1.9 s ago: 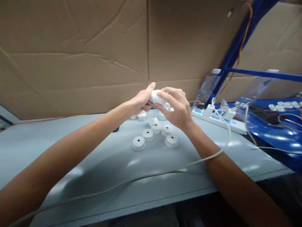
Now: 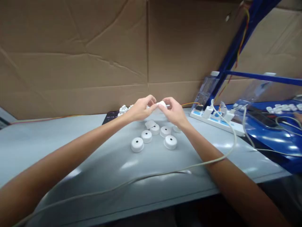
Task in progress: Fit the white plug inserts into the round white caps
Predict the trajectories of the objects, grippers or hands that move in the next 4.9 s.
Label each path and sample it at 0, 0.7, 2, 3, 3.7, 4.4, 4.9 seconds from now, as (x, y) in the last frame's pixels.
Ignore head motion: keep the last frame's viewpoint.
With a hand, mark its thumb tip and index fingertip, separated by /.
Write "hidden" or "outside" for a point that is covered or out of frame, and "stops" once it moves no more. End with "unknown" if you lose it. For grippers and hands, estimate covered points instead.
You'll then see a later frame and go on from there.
round white cap: (162, 105) (164, 97) (173, 134) stops
round white cap: hidden hidden (174, 112) (166, 105) (173, 107) (173, 113) (173, 118)
round white cap: (166, 105) (166, 105) (166, 105) (166, 105) (166, 105) (166, 105) (175, 101)
white plug insert: (158, 107) (154, 96) (151, 113) hidden (150, 116) stops
white plug insert: hidden hidden hidden (163, 107) (159, 94) hidden hidden
white plug insert: hidden hidden hidden hidden (166, 111) (166, 111) (169, 103)
left hand: (157, 105)/(156, 106) (163, 95)/(152, 96) (153, 118)/(152, 113) (171, 109)/(168, 102) (163, 91)/(162, 93) (162, 107)/(160, 102) (177, 110)/(174, 99)
right hand: (158, 105)/(161, 103) (164, 90)/(159, 95) (154, 128)/(155, 124) (166, 96)/(164, 105) (171, 110)/(166, 107) (170, 110)/(169, 105) (174, 99)/(175, 102)

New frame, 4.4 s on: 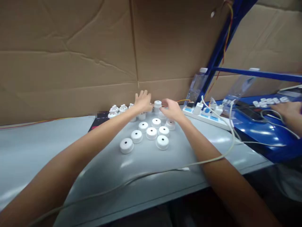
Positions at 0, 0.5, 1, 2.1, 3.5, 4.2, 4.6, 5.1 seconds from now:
round white cap: (137, 136) (137, 136) (137, 136) (137, 136) (104, 151) hidden hidden (96, 172)
round white cap: (162, 143) (162, 143) (162, 143) (162, 143) (134, 166) (126, 184) (128, 177) (127, 162)
round white cap: (151, 133) (151, 133) (151, 133) (151, 133) (115, 149) (121, 164) (127, 160) (111, 160)
round white cap: (164, 131) (164, 131) (164, 131) (164, 131) hidden (130, 144) (132, 140) (130, 142)
round white cap: (163, 111) (163, 116) (163, 116) hidden hidden hidden (121, 138) (116, 141)
round white cap: (158, 103) (166, 99) (168, 89) (164, 115) hidden hidden hidden hidden
white plug insert: (157, 109) (159, 101) (161, 89) (153, 108) (139, 117) stops
left hand: (154, 105)/(151, 100) (168, 108)/(165, 97) (165, 81)/(161, 91) (152, 113)/(152, 105) (108, 159)/(116, 136) (114, 191)/(124, 149) (132, 189)/(130, 149) (103, 169)/(122, 152)
right hand: (162, 108)/(161, 103) (164, 96)/(165, 100) (166, 85)/(163, 89) (163, 115)/(159, 115) (112, 155)/(113, 134) (120, 139)/(119, 127) (122, 145)/(118, 137) (118, 148)/(115, 141)

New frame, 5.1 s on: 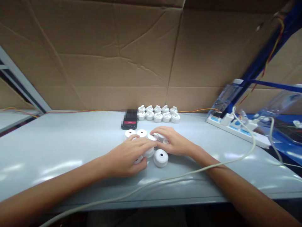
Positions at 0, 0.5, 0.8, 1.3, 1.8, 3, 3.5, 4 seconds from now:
round white cap: (163, 140) (167, 143) (170, 145) (170, 145) (170, 145) (170, 145) hidden hidden
round white cap: (152, 137) (158, 136) (159, 138) (159, 138) (159, 138) (156, 129) (150, 136) (149, 136)
white plug insert: (176, 118) (176, 118) (175, 117) (175, 117) (178, 120) (140, 133) (139, 138) (138, 139)
left hand: (145, 159)/(161, 147) (144, 157)/(151, 140) (146, 158)/(151, 139) (141, 142)/(143, 131) (140, 138)/(140, 134) (141, 139)/(141, 127) (141, 139)/(143, 132) (139, 133)/(136, 143)
right hand: (154, 143)/(150, 136) (154, 144)/(151, 134) (164, 124)/(163, 124) (175, 120)/(174, 111) (174, 120)/(177, 115) (156, 134)/(155, 123) (151, 144)/(149, 130) (151, 145)/(147, 132)

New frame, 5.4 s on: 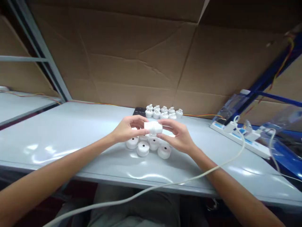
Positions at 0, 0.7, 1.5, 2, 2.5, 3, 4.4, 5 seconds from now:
round white cap: (173, 141) (173, 141) (173, 141) (173, 141) (173, 141) (173, 141) (173, 141) (178, 111)
round white cap: (158, 128) (159, 130) (159, 131) (159, 131) (160, 130) (191, 113) (188, 112) (188, 112)
white plug insert: (149, 127) (150, 129) (151, 131) (150, 130) (151, 129) (185, 116) hidden hidden
left hand: (150, 133)/(149, 125) (148, 136)/(150, 127) (150, 137)/(151, 126) (151, 137)/(150, 126) (151, 136)/(150, 128) (145, 130)/(146, 129) (144, 132)/(143, 134) (145, 134)/(143, 136)
right hand: (158, 136)/(157, 124) (158, 132)/(157, 124) (159, 131)/(159, 120) (158, 134)/(158, 125) (159, 131)/(159, 125) (187, 112)/(191, 110) (168, 121)/(169, 119) (178, 114)/(177, 110)

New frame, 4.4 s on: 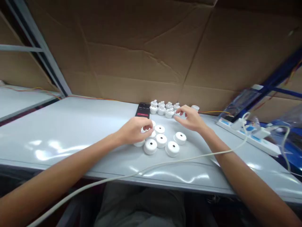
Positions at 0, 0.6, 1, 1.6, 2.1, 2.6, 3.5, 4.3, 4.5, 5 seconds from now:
round white cap: (180, 138) (186, 107) (182, 103) (179, 112) (186, 109) (170, 116) (165, 124) stops
white plug insert: (180, 113) (180, 113) (180, 113) (180, 113) (173, 117) (155, 116) (156, 121) (157, 122) stops
left hand: (152, 130)/(151, 131) (152, 131)/(151, 133) (152, 131)/(150, 133) (160, 126)/(159, 125) (171, 125)/(171, 118) (160, 122)/(157, 116) (162, 126)/(158, 123) (161, 130)/(158, 122) (159, 132)/(159, 120) (160, 133)/(156, 121)
right hand: (175, 117)/(176, 116) (186, 110)/(184, 106) (185, 99)/(181, 103) (183, 105)/(179, 109) (188, 105)/(185, 109) (170, 122)/(172, 110) (164, 133)/(166, 120) (165, 127)/(164, 121) (166, 124)/(162, 124) (166, 124)/(162, 119)

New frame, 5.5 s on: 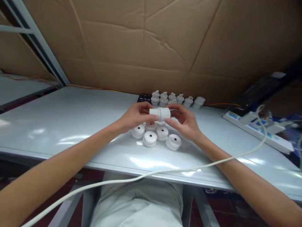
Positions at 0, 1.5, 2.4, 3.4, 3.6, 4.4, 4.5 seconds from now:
round white cap: (166, 114) (165, 117) (167, 118) (169, 120) (168, 121) (168, 117) (167, 118)
left hand: (161, 119)/(156, 113) (162, 122)/(158, 117) (164, 121)/(158, 116) (162, 128)/(159, 116) (160, 128)/(161, 116) (165, 119)/(159, 116) (164, 115)/(155, 118)
right hand: (164, 120)/(166, 110) (165, 123)/(165, 114) (163, 125)/(166, 114) (166, 121)/(165, 118) (167, 118)/(165, 120) (164, 125)/(165, 111) (163, 127)/(165, 112)

